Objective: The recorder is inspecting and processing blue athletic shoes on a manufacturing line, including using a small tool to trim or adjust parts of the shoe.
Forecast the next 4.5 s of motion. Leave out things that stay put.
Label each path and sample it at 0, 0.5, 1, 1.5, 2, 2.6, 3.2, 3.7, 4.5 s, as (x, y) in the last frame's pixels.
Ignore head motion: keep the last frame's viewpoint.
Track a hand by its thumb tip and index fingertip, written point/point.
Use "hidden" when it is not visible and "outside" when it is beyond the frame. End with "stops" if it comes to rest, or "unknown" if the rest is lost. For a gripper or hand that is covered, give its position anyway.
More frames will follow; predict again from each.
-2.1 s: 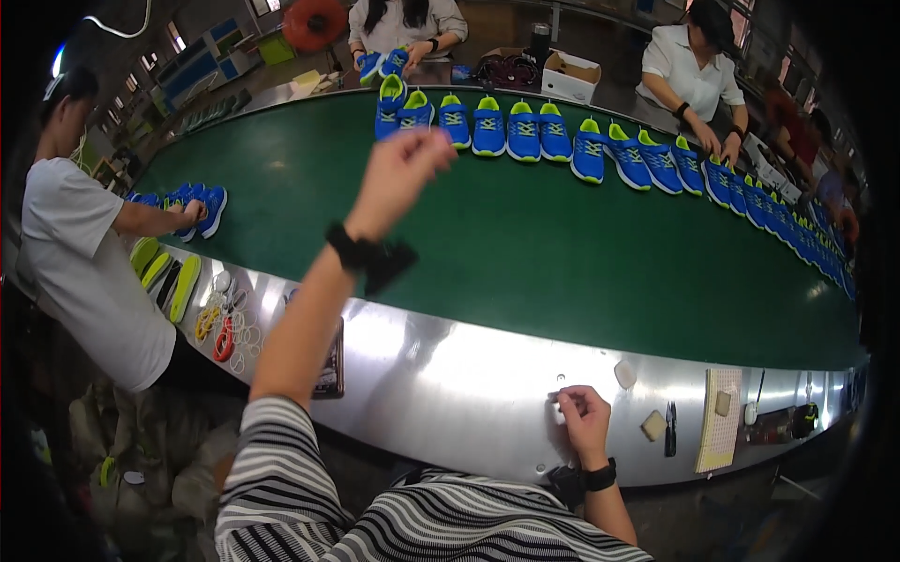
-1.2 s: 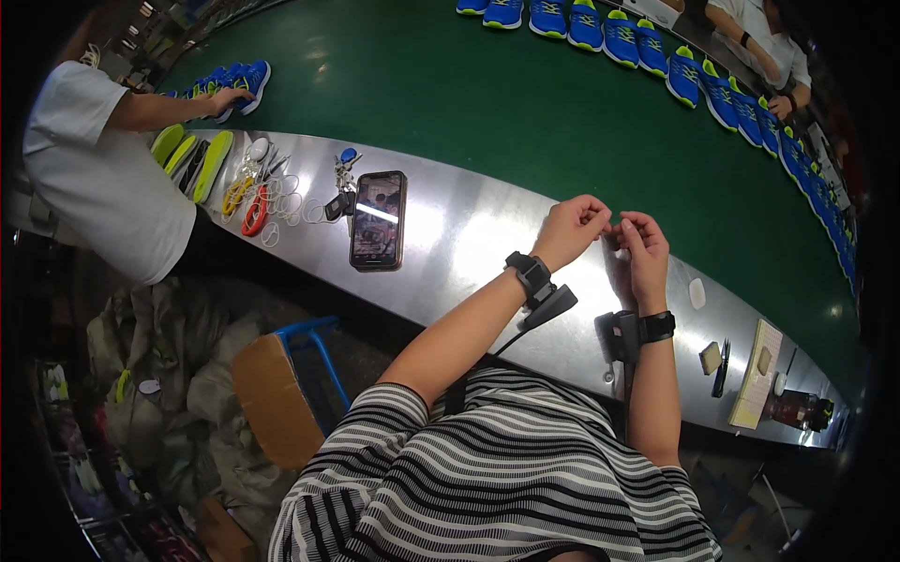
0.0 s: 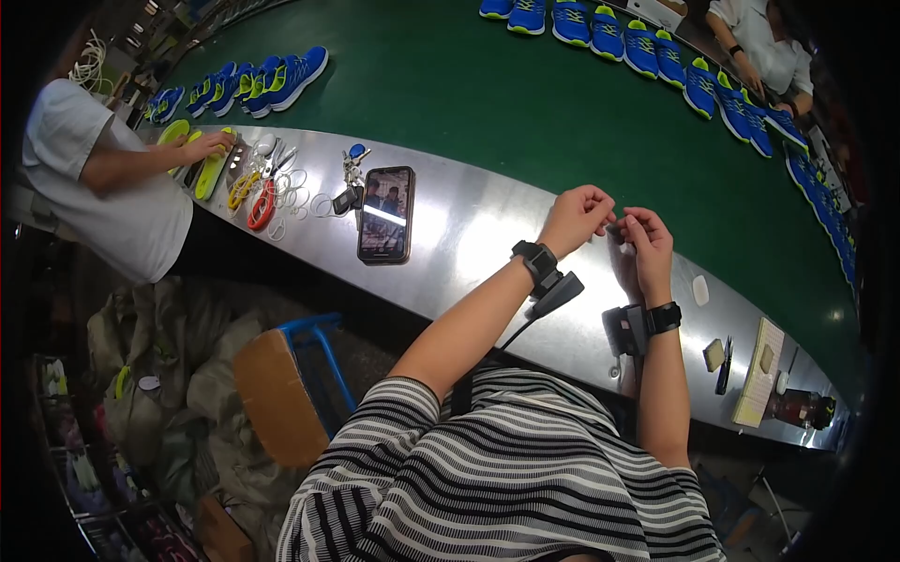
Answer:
blue sneaker with lime lining: (300, 79) (300, 79) (300, 79) (300, 79) (300, 79) (300, 79) (300, 79) (300, 79) (345, 69)
blue sneaker with lime lining: (277, 81) (277, 81) (277, 81) (277, 81) (277, 81) (277, 81) (277, 81) (277, 81) (310, 74)
left hand: (610, 203)/(609, 208) (606, 200)/(608, 205) (607, 211)/(608, 214) (603, 212)/(604, 215) (590, 211)/(590, 215) (607, 223)/(609, 224) (623, 227)/(620, 226) (607, 199)/(605, 192) (334, 116)/(321, 96)
right hand: (630, 219)/(624, 211) (631, 217)/(623, 207) (626, 221)/(619, 213) (620, 221)/(614, 213) (605, 220)/(599, 215) (620, 229)/(614, 224) (635, 228)/(628, 223) (632, 230)/(626, 224) (623, 226)/(620, 223)

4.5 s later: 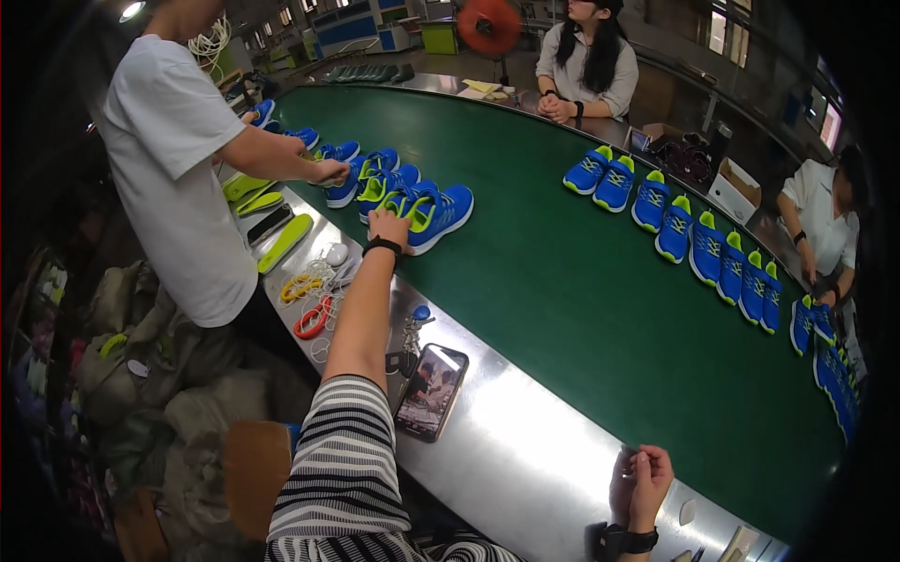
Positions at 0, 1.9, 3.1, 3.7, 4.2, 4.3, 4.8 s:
blue sneaker with lime lining: (440, 218) (656, 506) (608, 397) (588, 159) stops
blue sneaker with lime lining: (405, 207) (602, 480) (567, 442) (609, 187) stops
left hand: (412, 253)/(407, 225) (587, 540)/(595, 475) (600, 455)/(617, 444) (601, 55)/(587, 39) (651, 409)/(654, 401) (653, 414)/(658, 407) (647, 407)/(650, 401)
right hand: (642, 453)/(641, 449) (649, 559)/(693, 509) (692, 458)/(688, 437) (624, 453)/(627, 441) (626, 445)/(625, 435) (634, 443)/(633, 431) (652, 419)/(646, 416)

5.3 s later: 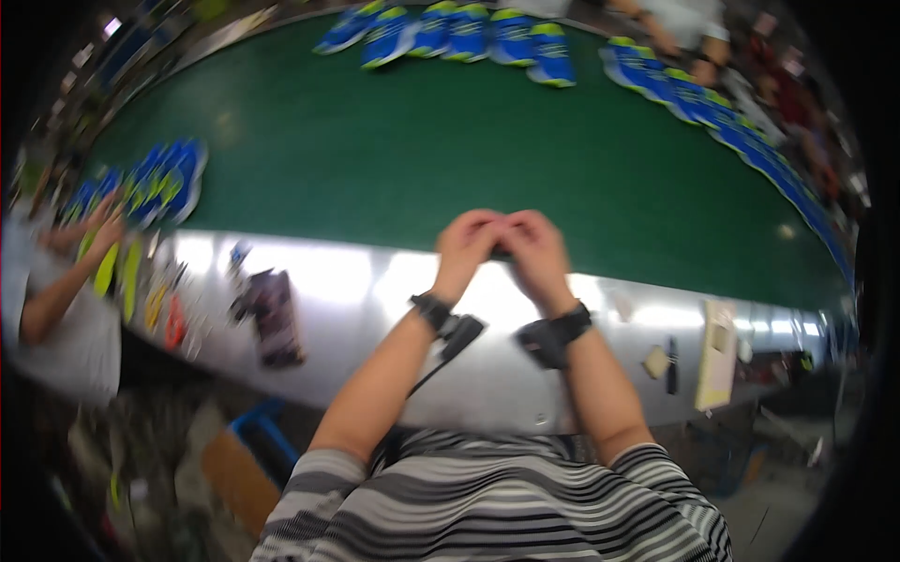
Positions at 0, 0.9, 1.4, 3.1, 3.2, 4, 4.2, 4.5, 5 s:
blue sneaker with lime lining: (183, 180) (183, 180) (183, 180) (183, 180) (183, 180) (241, 175) (262, 169) (447, 292) (569, 364)
blue sneaker with lime lining: (153, 209) (153, 209) (153, 209) (153, 209) (153, 209) (204, 164) (225, 184) (356, 319) (507, 367)
left hand: (496, 226)/(501, 221) (475, 230)/(481, 224) (568, 486)/(569, 483) (525, 197)/(522, 193) (504, 183)/(500, 179) (233, 182)/(204, 185) (244, 174)/(228, 176) (419, 313)/(398, 302) (466, 398)/(466, 350)
right hand: (502, 228)/(501, 226) (493, 214)/(487, 225) (486, 217)/(481, 222) (523, 227)/(516, 223) (532, 228)/(526, 226) (525, 235)/(523, 233) (521, 235)/(518, 231) (535, 336)/(544, 293) (571, 389)/(580, 346)

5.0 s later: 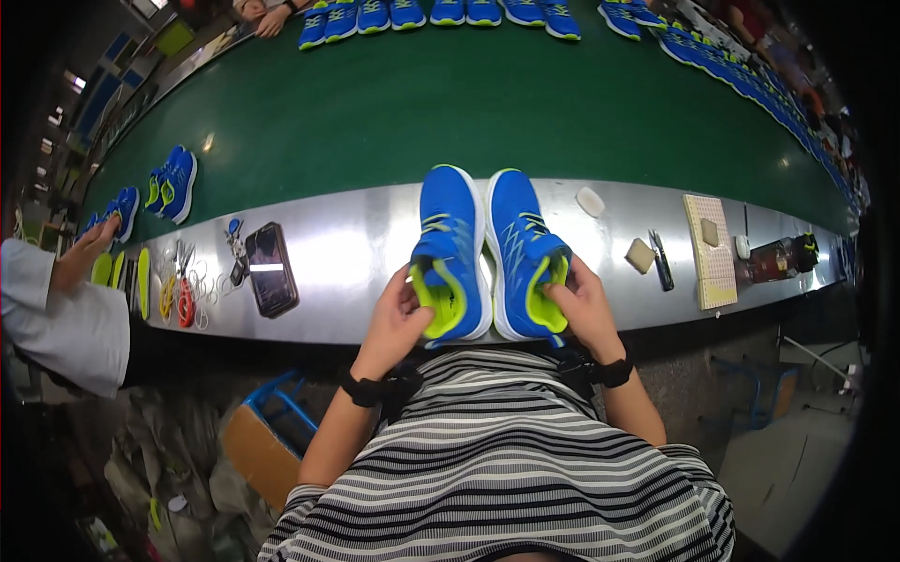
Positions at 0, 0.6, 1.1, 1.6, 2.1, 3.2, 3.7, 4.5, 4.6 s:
blue sneaker with lime lining: (526, 256) (553, 215) (546, 235) (551, 250) (566, 312) (559, 322) stops
blue sneaker with lime lining: (451, 256) (438, 235) (424, 232) (441, 234) stops
black thread snips: (661, 260) (661, 260) (661, 260) (661, 260) (666, 261) (592, 312) stops
left hand: (434, 310)/(428, 264) (431, 304)/(385, 261) (418, 306)/(371, 251) (482, 261)/(438, 168) (550, 315)/(540, 250) (568, 333)/(573, 258) stops
right hand: (543, 291)/(546, 248) (540, 294)/(574, 228) (550, 299)/(561, 224) (531, 335)/(530, 250) (663, 259)/(674, 265) (625, 327)/(610, 302) stops

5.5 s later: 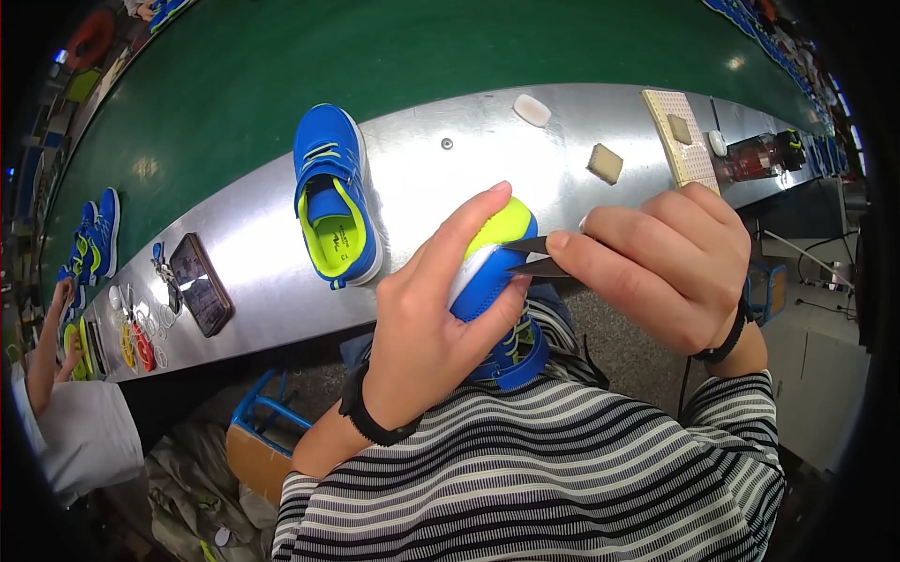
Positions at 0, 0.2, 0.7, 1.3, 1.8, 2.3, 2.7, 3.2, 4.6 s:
blue sneaker with lime lining: (498, 289) (497, 288) (494, 287) (493, 286) (489, 283) (491, 283) (493, 286) (467, 264) (454, 153)
black thread snips: (546, 253) (544, 254) (533, 247) (529, 249) (523, 240) (526, 246) (528, 250) (610, 137) (629, 156)
left hand: (517, 282)/(505, 186) (516, 280)/(504, 185) (512, 271)/(495, 183) (512, 271)/(492, 184) (509, 265)/(485, 182) (508, 267)/(485, 178) (512, 269)/(494, 182) (491, 229)/(457, 155) (343, 263)/(337, 217)

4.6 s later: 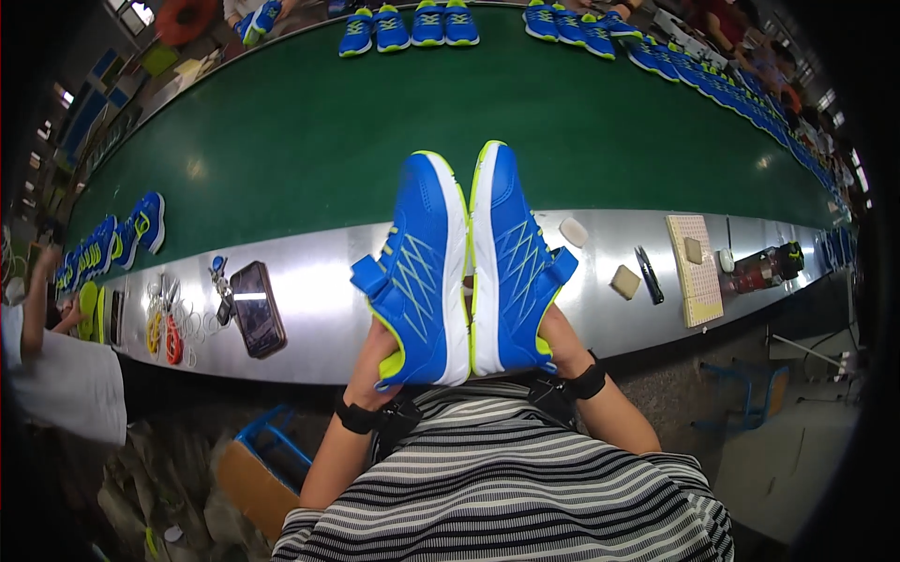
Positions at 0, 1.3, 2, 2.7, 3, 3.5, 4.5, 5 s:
blue sneaker with lime lining: (512, 261) (469, 268) stops
blue sneaker with lime lining: (422, 270) (405, 279) (409, 271) (435, 477) (445, 464) (452, 473) (440, 466) (419, 278)
tan square rubber eraser: (624, 281) (624, 281) (615, 283) (506, 494) (442, 556) (485, 517) (554, 328) (568, 260)
left hand: (406, 330)/(405, 291) (417, 317)/(405, 289) (419, 345)/(415, 328) outside/(418, 501) (452, 561)/(432, 507) (451, 556)/(439, 498) (444, 551)/(424, 491) (443, 370)/(433, 343)
right hand: (509, 308)/(504, 273) (485, 294)/(492, 234) (587, 292)/(598, 266) (490, 520)/(476, 494) (451, 552)/(425, 549) (489, 520)/(469, 512) (515, 483)/(505, 469) (564, 279)/(574, 253)

